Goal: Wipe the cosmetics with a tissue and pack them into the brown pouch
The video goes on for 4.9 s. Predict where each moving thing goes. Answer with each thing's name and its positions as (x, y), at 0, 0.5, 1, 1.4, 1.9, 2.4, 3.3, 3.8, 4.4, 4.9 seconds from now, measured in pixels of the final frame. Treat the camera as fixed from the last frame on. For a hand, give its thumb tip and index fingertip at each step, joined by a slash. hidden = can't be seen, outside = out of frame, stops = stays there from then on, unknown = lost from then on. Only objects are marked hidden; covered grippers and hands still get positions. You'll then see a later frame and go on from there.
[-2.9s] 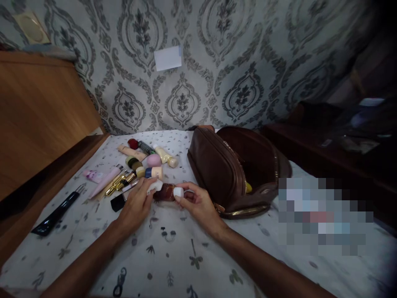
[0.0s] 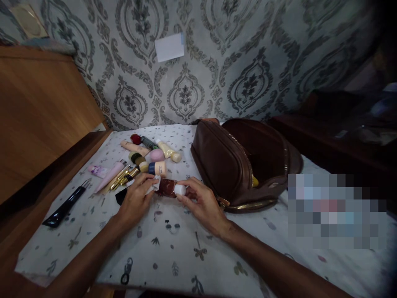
dark red bottle with white cap: (169, 188) (170, 188) (170, 189) (169, 188) (168, 186) (169, 198) (172, 194) (167, 194) stops
white tissue: (154, 184) (159, 189) (159, 193) (148, 196) (172, 203) (149, 200) (161, 199) (144, 199) (154, 199) (154, 196)
left hand: (151, 187)/(160, 182) (155, 192)/(165, 187) (153, 198)/(165, 192) (148, 195)/(154, 191) (164, 207)/(179, 200) (149, 200)/(158, 193) (154, 203)/(167, 196) (148, 197)/(154, 192) (149, 203)/(161, 195) (151, 199)/(160, 192)

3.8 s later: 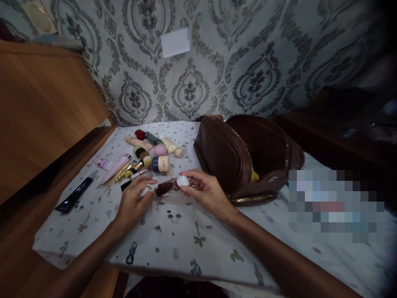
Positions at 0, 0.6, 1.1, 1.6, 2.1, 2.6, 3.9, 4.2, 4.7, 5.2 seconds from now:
white tissue: (148, 190) (158, 189) (158, 187) (157, 184) (166, 186) (155, 183) (171, 192) (156, 185) (166, 191) (155, 189)
left hand: (152, 188)/(158, 183) (153, 193)/(164, 186) (155, 190)/(164, 183) (154, 188)/(162, 183) (162, 189)/(172, 184) (158, 184)/(162, 182) (166, 195)/(179, 189) (160, 185)/(165, 182) (165, 194)/(174, 188) (160, 187)/(163, 185)

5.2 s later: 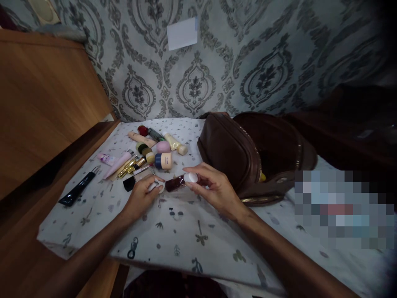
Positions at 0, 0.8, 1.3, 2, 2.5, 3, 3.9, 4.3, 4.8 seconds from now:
dark red bottle with white cap: (179, 181) (179, 180) (186, 178) (183, 180) (183, 177) (183, 179) (183, 176) (185, 175) (178, 182)
white tissue: (157, 185) (159, 184) (179, 186) (167, 181) (189, 189) (169, 180) (170, 187) (171, 185) (169, 172)
left hand: (162, 184)/(165, 183) (163, 184)/(167, 182) (172, 190)/(186, 184) (170, 181)/(175, 179) (183, 199)/(195, 199) (167, 184)/(175, 182) (162, 192)/(175, 190) (170, 190)/(177, 188) (170, 174)/(174, 172)
right hand: (186, 182)/(182, 173) (188, 182)/(185, 173) (187, 182)/(185, 178) (188, 178)/(188, 172) (190, 175)/(191, 174) (190, 176)/(191, 176) (188, 178)/(190, 170) (181, 183)/(185, 171) (174, 193)/(174, 173)

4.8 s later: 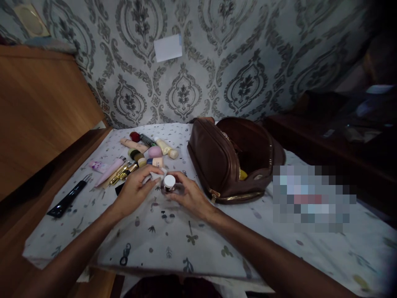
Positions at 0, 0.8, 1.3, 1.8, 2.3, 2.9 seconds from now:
dark red bottle with white cap: (169, 185) (171, 194) (167, 187) (170, 177) (170, 180) (172, 176)
white tissue: (159, 175) (168, 186) (160, 179) (143, 188) (143, 184) (152, 188)
left hand: (159, 178)/(163, 176) (161, 204)/(166, 205) (150, 186)/(162, 185) (152, 181)/(152, 180) (150, 180)/(152, 179) (143, 196)/(158, 194)
right hand: (166, 196)/(165, 176) (164, 193)/(154, 180) (163, 195)/(165, 180) (171, 180)/(173, 167) (170, 182)/(173, 171) (177, 172)/(175, 173)

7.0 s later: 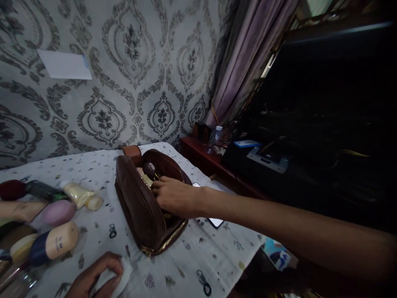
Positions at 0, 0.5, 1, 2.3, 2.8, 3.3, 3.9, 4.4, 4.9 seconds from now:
right hand: (160, 205)/(162, 206) (161, 205)/(165, 208) (155, 204)/(157, 205) (157, 201)/(158, 203) (162, 208)/(162, 207) (166, 209)/(160, 201) (171, 188)/(172, 193) unknown

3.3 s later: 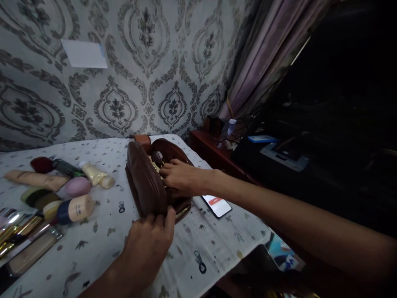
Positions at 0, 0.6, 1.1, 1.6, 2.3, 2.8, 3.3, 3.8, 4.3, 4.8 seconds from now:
white tissue: hidden hidden hidden hidden (8, 280) outside (23, 272) (38, 254) (29, 258) (40, 256)
foundation bottle with black cap: (28, 254) (28, 254) (28, 254) (28, 254) (37, 262) (57, 273) (79, 260) (79, 256) (80, 261) (84, 257)
left hand: (158, 226)/(170, 210) (162, 225)/(173, 206) (157, 257)/(161, 246) (83, 269)/(84, 266) (6, 296)/(7, 281) outside (42, 262)/(33, 284) (49, 247)/(52, 259) (41, 250)/(43, 266) (51, 248)/(53, 264)
right hand: (170, 193)/(165, 186) (176, 174)/(177, 179) unknown

